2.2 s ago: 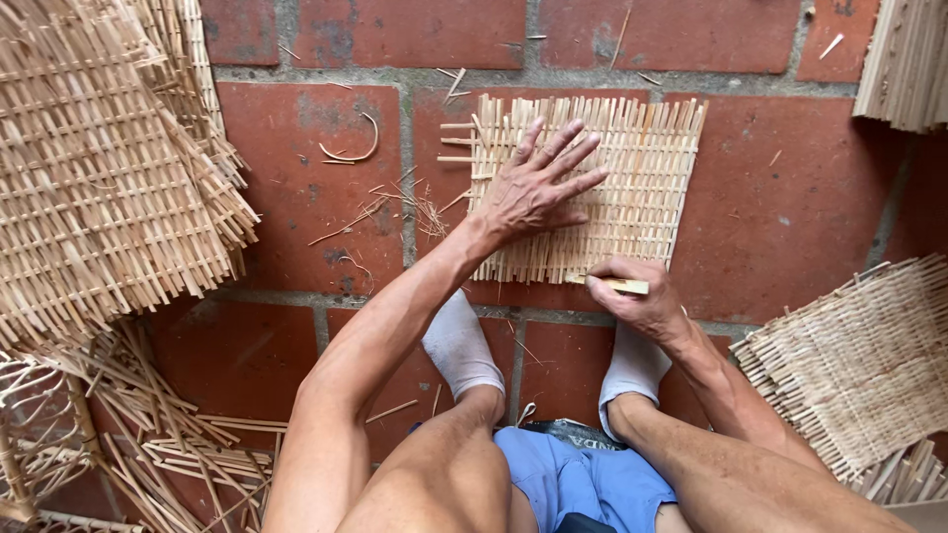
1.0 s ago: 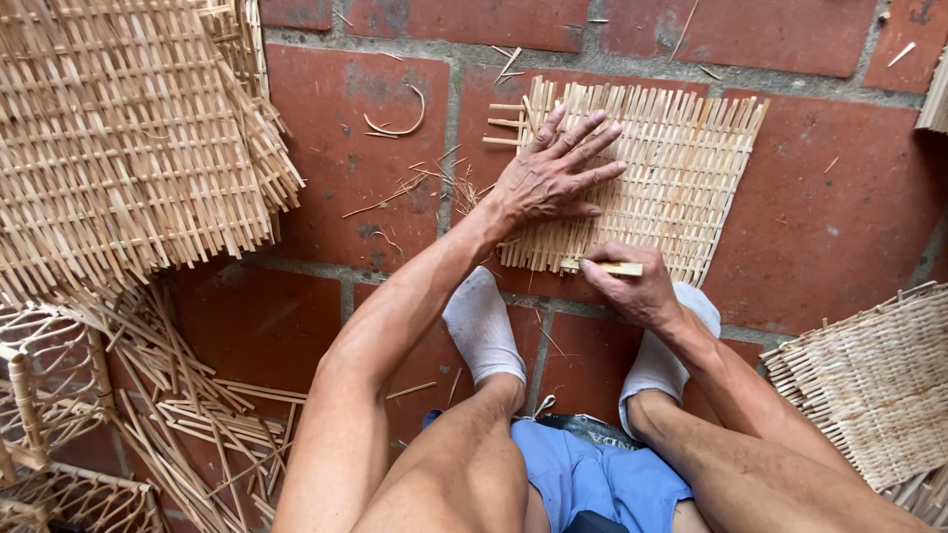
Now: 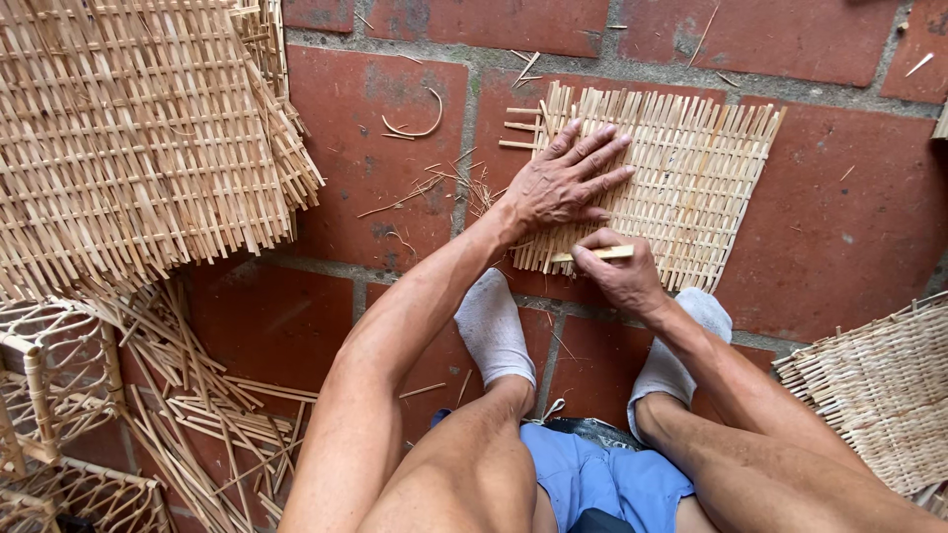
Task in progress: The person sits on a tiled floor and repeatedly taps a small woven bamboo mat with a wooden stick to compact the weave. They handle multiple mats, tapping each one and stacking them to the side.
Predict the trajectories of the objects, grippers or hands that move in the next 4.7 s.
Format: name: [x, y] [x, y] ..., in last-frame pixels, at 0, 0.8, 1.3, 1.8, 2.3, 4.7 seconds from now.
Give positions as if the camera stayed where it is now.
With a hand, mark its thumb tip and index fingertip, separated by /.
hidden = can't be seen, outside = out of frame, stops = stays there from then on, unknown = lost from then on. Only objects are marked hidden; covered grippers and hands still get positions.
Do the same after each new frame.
flat wooden stick: [594, 253] [568, 253] [748, 259] [686, 291] [667, 284] hidden
woven bamboo mat: [136, 141] [136, 141] [136, 141] [136, 141] [136, 141] [116, 107]
left hand: [607, 223]/[633, 164] [588, 214]/[612, 159] [603, 218]/[619, 170] [656, 233]/[680, 192] [657, 237]/[684, 193] [56, 186]/outside
right hand: [578, 256]/[578, 258] [552, 252]/[554, 252] [723, 246]/[718, 252] [667, 283]/[665, 284] [654, 276]/[652, 277] [774, 226]/[797, 201]

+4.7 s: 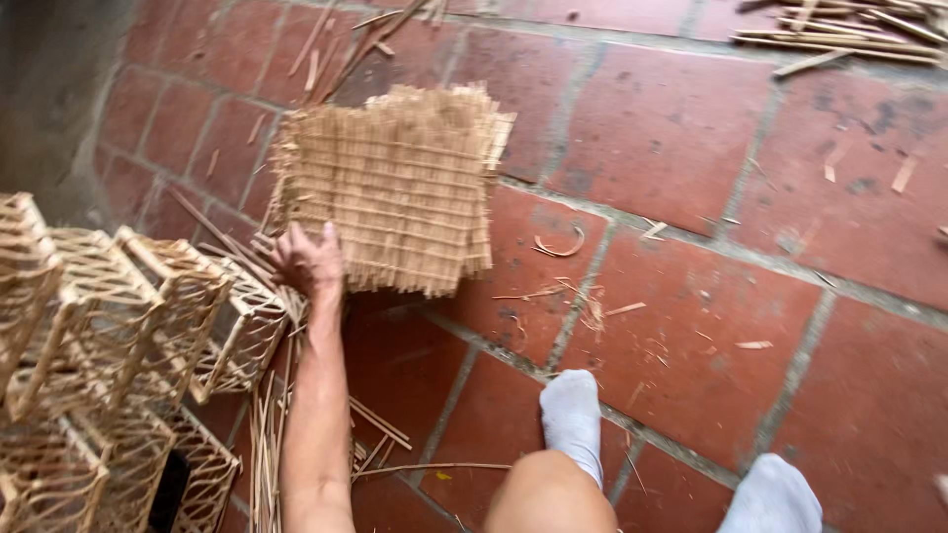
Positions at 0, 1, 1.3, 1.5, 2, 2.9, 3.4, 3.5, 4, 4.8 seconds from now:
flat wooden stick: hidden [658, 296] [844, 357] outside [875, 444] [900, 315] [840, 287] [832, 288] [820, 276] [779, 254]
woven bamboo mat: [385, 195] [383, 195] [599, 216] [747, 317] [741, 372] [745, 364] stops
left hand: [333, 227]/[298, 224] [310, 206]/[319, 205] [465, 237]/[482, 225] [622, 286]/[635, 283] [658, 369]/[646, 332] [777, 471]/[811, 420] [767, 444]/[793, 392] [767, 446]/[792, 393] [758, 436]/[783, 382] [752, 430]/[777, 380]
right hand: [888, 449]/[918, 433] [637, 284]/[624, 293] [865, 330]/[794, 315] [884, 385]/[880, 365] [861, 437]/[873, 438] [877, 315]/[882, 329] [827, 278]/[828, 298] [817, 280]/[821, 304] [811, 265]/[810, 286] [769, 245]/[769, 261]

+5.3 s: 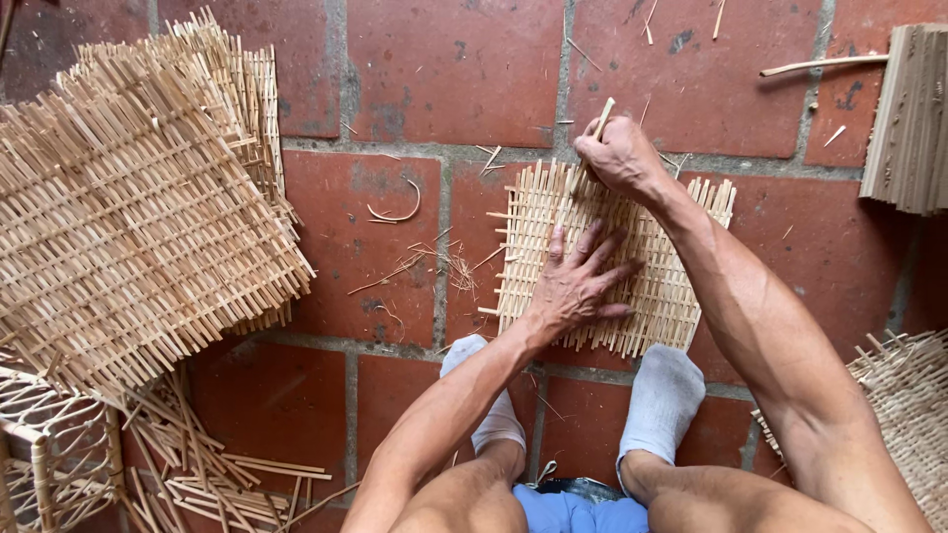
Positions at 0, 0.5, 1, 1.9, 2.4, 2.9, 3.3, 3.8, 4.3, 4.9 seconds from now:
flat wooden stick: [594, 138] [741, 310] [672, 365] [607, 359] [582, 363] [575, 359] [555, 351] [551, 354] [597, 369] [608, 374]
left hand: [632, 312]/[641, 258] [632, 299]/[631, 247] [657, 292]/[675, 250] [620, 282]/[638, 239] [600, 280]/[624, 232] [600, 286]/[620, 237] [600, 287]/[619, 237] [602, 288]/[621, 237] [616, 275]/[640, 240] [621, 282]/[642, 247]
right hand: [582, 143]/[587, 164] [725, 343]/[732, 288] [666, 379]/[676, 376] [602, 362]/[612, 370] [580, 372]/[593, 369] [571, 362]/[582, 365] [551, 352]/[564, 351] [550, 356]/[560, 362] [594, 370]/[605, 371] [609, 374]/[617, 376]

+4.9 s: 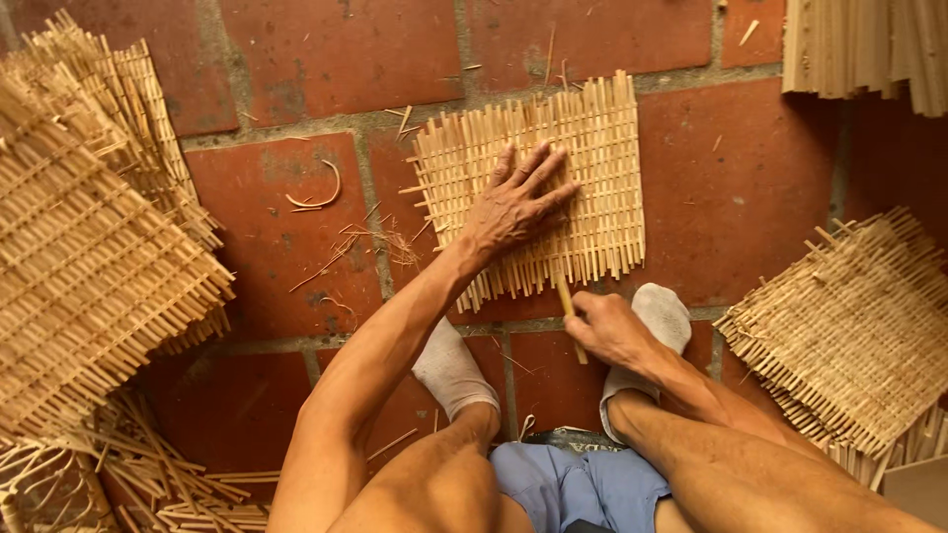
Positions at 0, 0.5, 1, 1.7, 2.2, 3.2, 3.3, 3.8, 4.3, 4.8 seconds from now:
flat wooden stick: [570, 314] [597, 303] [671, 173] hidden hidden [667, 127] [684, 180] [639, 78] [609, 79] [540, 78]
woven bamboo mat: [533, 192] [533, 192] [533, 197] [875, 319] [868, 320] [854, 322] stops
woven bamboo mat: [71, 266] [71, 266] [71, 266] [71, 266] [58, 210] [512, 168] [557, 192] [559, 201] stops
left hand: [567, 219]/[581, 179] [598, 227]/[615, 186] [465, 238]/[432, 209] [263, 300]/[240, 279] outside [409, 218]/[406, 200] [465, 214]/[456, 198] [623, 277]/[634, 217] [619, 279]/[634, 222] [586, 271]/[593, 212]
right hand: [571, 314]/[580, 314] [592, 301]/[603, 304] [668, 188]/[664, 186] outside unknown

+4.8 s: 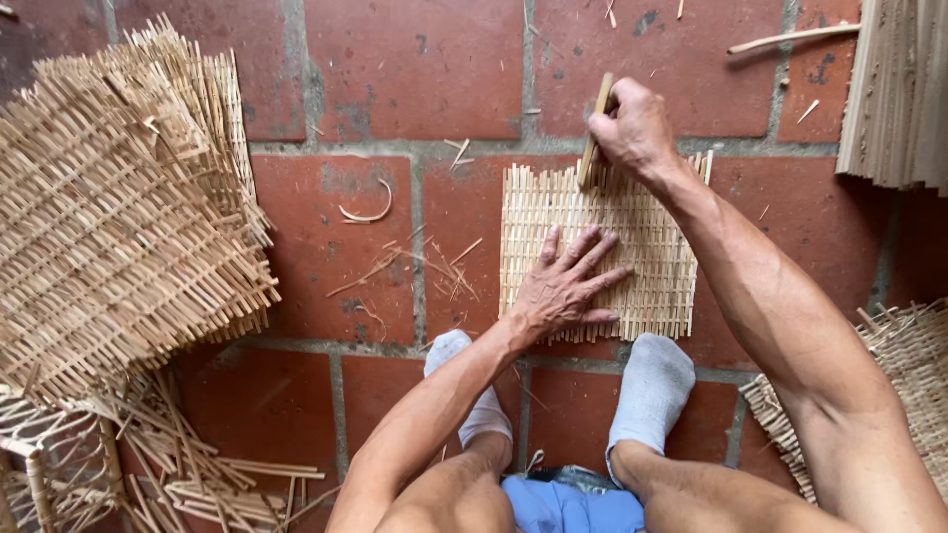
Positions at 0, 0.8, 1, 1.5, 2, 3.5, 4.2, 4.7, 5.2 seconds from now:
flat wooden stick: [595, 130] [687, 223] [711, 318] [675, 372] [664, 363] [535, 365] [700, 241] outside outside
woven bamboo mat: [600, 252] [600, 252] [600, 252] [600, 252] [600, 252] [600, 252] [593, 255] [831, 378] [869, 395]
left hand: [616, 320]/[631, 264] [611, 286]/[631, 252] [634, 302]/[660, 256] [636, 296]/[662, 259] [639, 288]/[663, 256] [580, 279]/[601, 236] [497, 276]/[491, 254] [483, 311]/[478, 275] [34, 325]/[2, 311]
right hand: [596, 115]/[602, 116] [692, 203]/[692, 210] [711, 303]/[710, 307] [683, 392]/[691, 397] [666, 381]/[676, 378] [539, 368]/[544, 373] [677, 267]/[685, 262] outside outside/[944, 407]

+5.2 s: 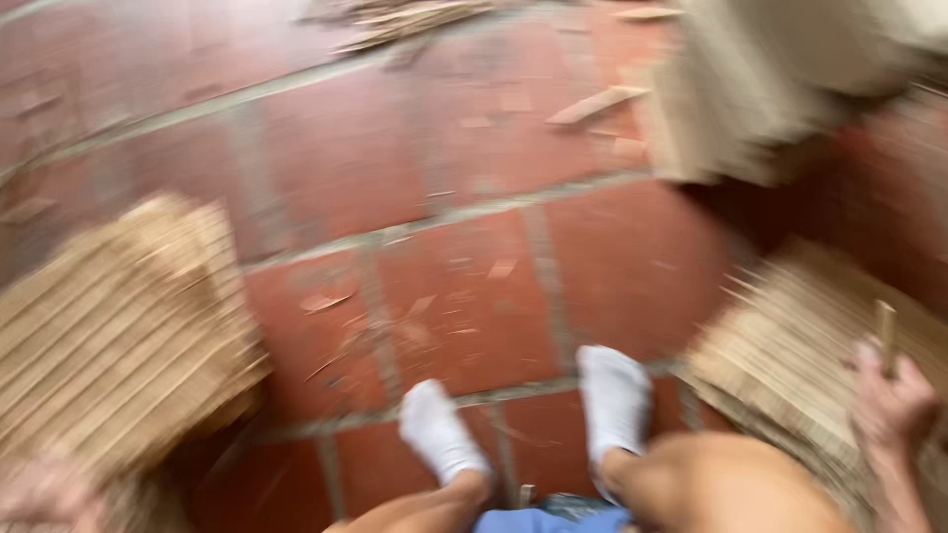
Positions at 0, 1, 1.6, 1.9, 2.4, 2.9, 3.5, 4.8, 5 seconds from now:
flat wooden stick: [886, 339] [189, 257] [483, 223] [510, 208] [545, 189] [539, 184] [500, 193] [521, 185] [606, 314]
woven bamboo mat: [104, 355] [70, 337] [351, 274] [505, 290] stops
left hand: [51, 426]/[26, 418] [20, 437]/[16, 426] [290, 359]/[278, 345] [449, 331]/[435, 312] [566, 340]/[562, 293] [572, 339]/[565, 290] [557, 333]/[547, 286] [543, 325]/[531, 281] [560, 317]/[564, 275]
right hand: [865, 355]/[860, 356] [210, 279]/[208, 292] [468, 248]/[467, 229] [627, 237]/[629, 251] [545, 184]/[550, 190] [539, 176]/[548, 186] [501, 194]/[506, 204] [518, 184]/[522, 195] [605, 308]/[608, 313]

